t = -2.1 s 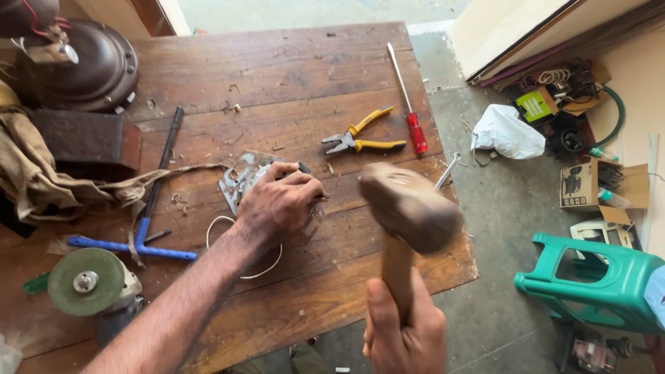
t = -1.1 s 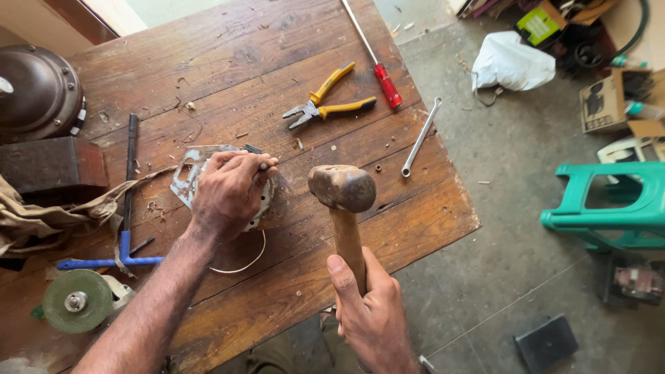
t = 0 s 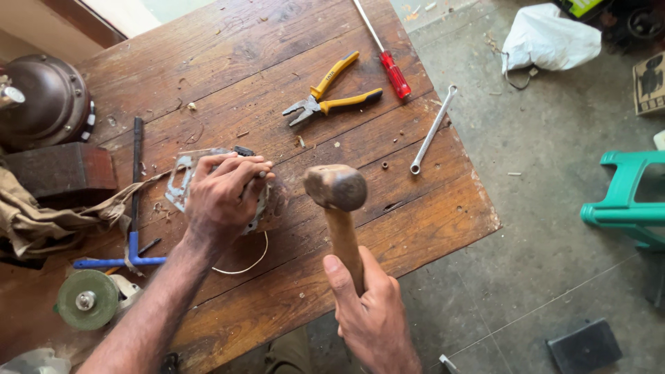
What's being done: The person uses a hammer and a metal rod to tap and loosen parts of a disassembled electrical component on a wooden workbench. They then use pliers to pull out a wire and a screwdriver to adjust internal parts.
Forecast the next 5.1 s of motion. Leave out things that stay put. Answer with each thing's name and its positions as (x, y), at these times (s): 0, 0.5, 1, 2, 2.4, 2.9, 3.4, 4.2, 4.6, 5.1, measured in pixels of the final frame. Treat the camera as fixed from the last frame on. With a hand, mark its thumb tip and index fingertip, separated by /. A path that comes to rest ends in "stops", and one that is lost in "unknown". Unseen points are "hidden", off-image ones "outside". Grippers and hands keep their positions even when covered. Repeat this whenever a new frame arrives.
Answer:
wooden-handled hammer: (341, 226) (292, 211) (298, 205) (368, 248) (381, 257) stops
electric motor with mounting plate: (229, 191) (214, 188) (212, 193) (231, 193) (231, 188) (223, 189) (224, 192) (226, 193) (220, 194) (220, 194)
thin metal rod: (261, 176) hidden hidden (246, 176) (250, 174) (244, 193) (242, 196) (238, 200) (230, 206) (221, 205)
left hand: (270, 178)/(266, 170) (264, 168)/(262, 166) (265, 173)/(261, 165) (253, 179)/(247, 170) (254, 179)/(246, 173) (260, 189)/(251, 186) (270, 193)/(257, 190) (255, 195)/(245, 193) (238, 200)/(229, 194) (223, 198)/(213, 198)
right hand: (329, 260)/(334, 279) (285, 241)/(302, 253) (295, 239)/(311, 252) (363, 267)/(373, 270) (371, 277)/(380, 283) (369, 271)/(379, 274) (364, 268)/(374, 276) stops

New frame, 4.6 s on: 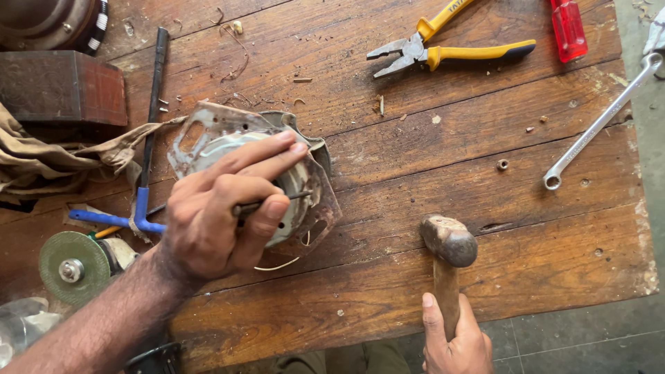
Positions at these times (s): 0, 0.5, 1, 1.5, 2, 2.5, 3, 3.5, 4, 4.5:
wooden-handled hammer: (447, 278) (447, 279) (440, 282) (418, 294) (421, 285) (442, 282) (437, 280) (435, 277) (441, 272) (442, 271)
electric motor with mounting plate: (260, 181) (259, 180) (259, 163) (262, 148) (297, 157) (285, 169) (291, 170) (290, 174) (268, 183) (260, 186)
thin metal rod: (272, 203) (258, 199) (218, 144) (238, 115) (303, 157) (304, 179) (304, 201) (305, 224) (280, 228) (282, 232)
left hand: (287, 197)/(274, 181) (264, 190)/(247, 183) (211, 129)/(207, 120) (233, 92)/(230, 73) (290, 151)/(263, 134) (358, 211)/(325, 204) (349, 204)/(318, 210) (317, 207)/(295, 203) (283, 219)/(260, 211) (289, 224)/(266, 220)
right hand: (424, 293)/(430, 306) (422, 295)/(430, 304) (421, 299)/(431, 299) (405, 310)/(418, 305) (407, 307)/(418, 307) (424, 307)/(426, 311) (421, 300)/(428, 296) (419, 300)/(429, 294) (420, 292)/(427, 298) (419, 290)/(422, 301)

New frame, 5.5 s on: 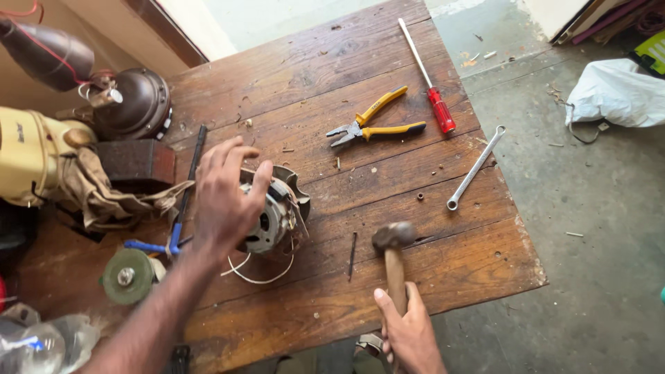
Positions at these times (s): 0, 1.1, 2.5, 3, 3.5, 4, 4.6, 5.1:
wooden-handled hammer: (395, 268) (434, 315) (464, 360) (432, 336) (401, 295) (383, 242) (353, 226) (354, 232)
electric motor with mounting plate: (268, 213) (260, 220) (308, 253) (309, 238) (274, 263) (285, 243) (284, 221) (283, 232)
left hand: (268, 166)/(257, 158) (261, 267)/(258, 256) (349, 294)/(273, 217) (352, 262)/(288, 190) (285, 295)/(225, 225) (306, 294)/(248, 204) (303, 271)/(256, 178) (299, 283)/(261, 190)
right hand: (379, 292)/(388, 295) (412, 351)/(416, 343) outside (412, 371)/(414, 369) (400, 336)/(410, 324) (370, 275)/(378, 246) (365, 254)/(376, 243) (366, 262)/(374, 248)

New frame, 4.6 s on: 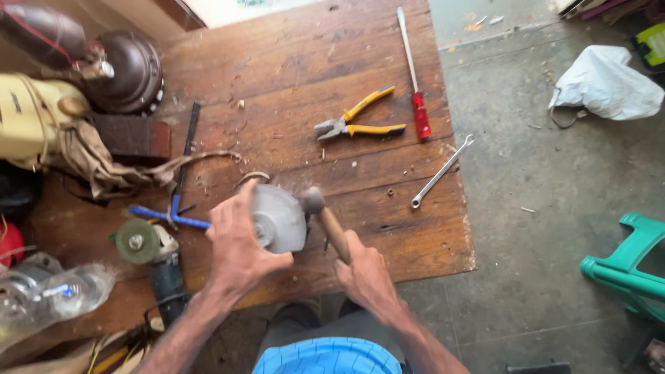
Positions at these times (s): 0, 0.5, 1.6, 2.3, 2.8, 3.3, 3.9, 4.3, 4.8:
wooden-handled hammer: (328, 223) (331, 226) (389, 231) (385, 255) stops
electric motor with mounting plate: (272, 219) (271, 224) (251, 209) (257, 205) (286, 199) (273, 197) (251, 196) (267, 206) (256, 209)
thin metal rod: (325, 244) (325, 244) (325, 244) (325, 244) (325, 244) (325, 244) (325, 244) (325, 244) (328, 224)
left hand: (286, 258)/(250, 183) (282, 263)/(253, 188) (260, 215)/(198, 177) (267, 209)/(201, 173) (269, 209)/(243, 181) (226, 222)/(228, 212) (260, 256)/(238, 181) (295, 256)/(259, 203) (304, 250)/(252, 193)
right hand: (335, 249)/(346, 241) (336, 254)/(344, 242) (392, 262)/(403, 253) (310, 219)/(309, 226) (313, 191)/(323, 202) (248, 236)/(250, 232) (332, 282)/(344, 269) (344, 274)/(351, 262) (323, 234)/(334, 222)

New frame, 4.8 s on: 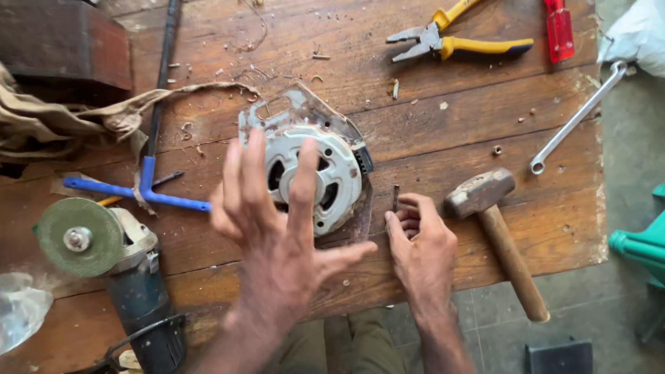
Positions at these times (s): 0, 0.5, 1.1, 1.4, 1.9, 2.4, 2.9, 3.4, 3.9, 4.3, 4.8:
wooden-handled hammer: (500, 235) (500, 235) (500, 235) (500, 235) (500, 235) (500, 235) (495, 226) (507, 266) (382, 251) (366, 264) (468, 338)
electric motor with mounting plate: (310, 175) (306, 160) (291, 151) (285, 150) (283, 155) (294, 165) (292, 164) (285, 164) (279, 161) (281, 158) (284, 157)
thin metal rod: (395, 201) (425, 184) (368, 160) (364, 151) (346, 141) (337, 139) (334, 141) (340, 145) (347, 141) (352, 137) (358, 133)
left hand: (388, 246)/(312, 142) (384, 214)/(304, 103) (390, 199)/(324, 86) (385, 191)/(331, 77) (350, 156)/(368, 122) (356, 150)/(358, 142) (354, 150)/(360, 142) (353, 154)/(360, 146) (347, 158)/(366, 145) (359, 159)/(372, 145) (364, 155)/(358, 143)
right hand: (389, 215)/(403, 198) (432, 191)/(445, 173) (367, 169)/(372, 148) (367, 159)/(372, 135) (349, 156)/(346, 124) (492, 198)/(514, 171) (485, 250)/(514, 235) (491, 318)/(462, 304) (367, 303)/(401, 297) (359, 319)/(395, 310) outside

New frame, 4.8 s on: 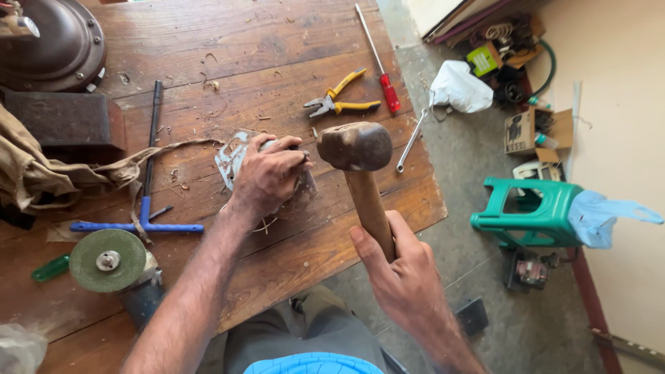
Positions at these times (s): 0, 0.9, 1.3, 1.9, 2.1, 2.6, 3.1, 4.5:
wooden-handled hammer: (366, 194) (343, 181) (335, 201) (375, 219) (374, 224) (357, 204) (369, 223) (369, 223)
thin metal rod: (304, 156) (301, 159) (298, 158) (293, 157) (295, 159) (302, 220) (310, 281) (337, 292)
yellow-handled pliers: (339, 100) (339, 100) (339, 100) (339, 100) (339, 100) (339, 100) (337, 103) (385, 334)
left hand: (310, 167)/(304, 161) (306, 169)/(302, 163) (302, 176)/(309, 167) (304, 165)/(298, 163) (306, 165)/(299, 160) (297, 215)/(296, 210) (314, 274)/(313, 270) (350, 306)/(317, 273)
right hand: (356, 231)/(365, 237) (341, 220)/(353, 223) (339, 218)/(352, 223) (365, 241)/(365, 252) (368, 251)/(372, 259) (364, 200)/(374, 177) (358, 122)/(340, 84) (403, 357)/(376, 356)

